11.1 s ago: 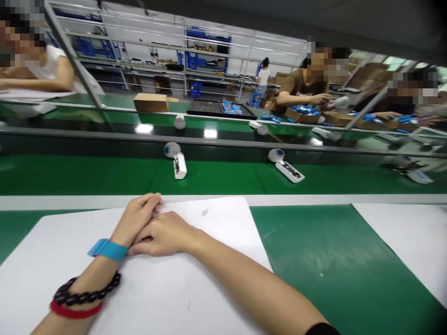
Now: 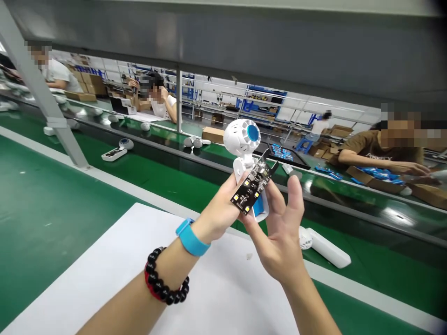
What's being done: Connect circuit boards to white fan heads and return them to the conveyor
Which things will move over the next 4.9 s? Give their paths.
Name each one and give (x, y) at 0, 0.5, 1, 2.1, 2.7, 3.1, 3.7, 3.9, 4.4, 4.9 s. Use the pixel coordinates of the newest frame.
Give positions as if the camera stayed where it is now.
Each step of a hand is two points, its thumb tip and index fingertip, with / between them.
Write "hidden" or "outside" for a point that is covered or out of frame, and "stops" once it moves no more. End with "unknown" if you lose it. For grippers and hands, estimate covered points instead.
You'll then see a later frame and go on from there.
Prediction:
white handheld fan with circuit board: (247, 167) (279, 177) (279, 182) (337, 182) (346, 192) (359, 192) (304, 186) (317, 196) (321, 200) (286, 202)
left hand: (259, 175)/(262, 171) (283, 187)/(282, 197) (274, 180)/(280, 195) (287, 252)/(284, 179) (295, 259)/(292, 188) (285, 228)/(287, 188) (296, 238)/(288, 202) (303, 248)/(294, 217) (305, 250)/(300, 223) (303, 217)/(289, 209)
right hand: (249, 214)/(293, 177) (302, 193)/(290, 200) (295, 198)/(287, 205) (291, 245)/(288, 222) (286, 245)/(274, 229) (290, 225)/(294, 225) (302, 195)/(295, 181) (298, 192)/(293, 187) (305, 196)/(298, 192) (298, 190)/(269, 197)

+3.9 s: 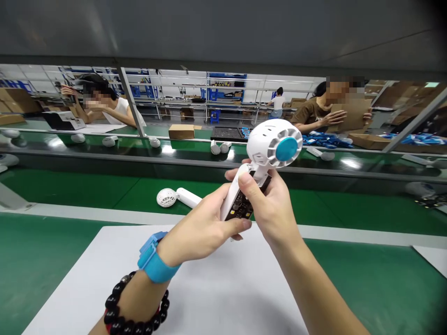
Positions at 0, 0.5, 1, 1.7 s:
white handheld fan with circuit board: (260, 169) (264, 172) (236, 183) (215, 180)
left hand: (256, 220)/(251, 194) (260, 220)/(257, 197) (249, 192)/(244, 188) (228, 176)/(223, 177)
right hand: (238, 171)/(241, 166) (244, 174)/(245, 171) (239, 169)/(224, 182) (228, 185)/(213, 170)

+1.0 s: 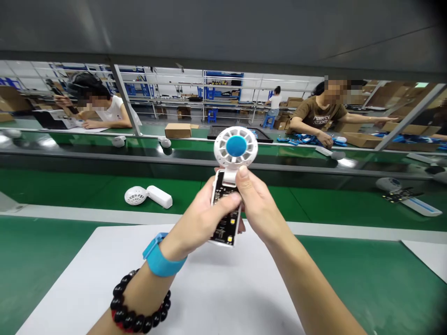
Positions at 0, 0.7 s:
white handheld fan with circuit board: (230, 181) (210, 179)
left hand: (243, 190)/(238, 186) (222, 174)/(218, 175)
right hand: (233, 168)/(219, 181) (222, 184)/(208, 169)

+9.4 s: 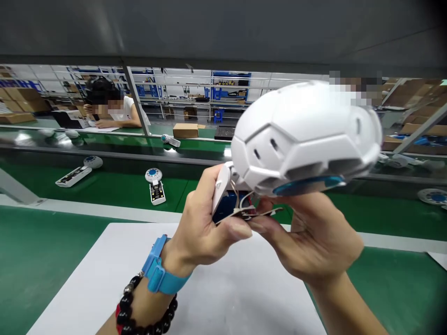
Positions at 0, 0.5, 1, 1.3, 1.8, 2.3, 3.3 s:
white handheld fan with circuit board: (286, 158) (298, 179) (318, 191) (294, 183) (290, 173) (289, 177) (251, 175)
left hand: (241, 222)/(241, 169) (253, 236)/(256, 180) (250, 235)/(257, 185) (255, 227)/(255, 178) (241, 205)/(242, 162) (248, 199)/(253, 172) (243, 185)/(253, 174)
right hand: (244, 218)/(252, 204) (244, 233)/(237, 225) (241, 247)/(237, 228) (250, 226)/(237, 217) (243, 204)/(248, 189) (248, 197)/(245, 186) (244, 189)/(242, 193)

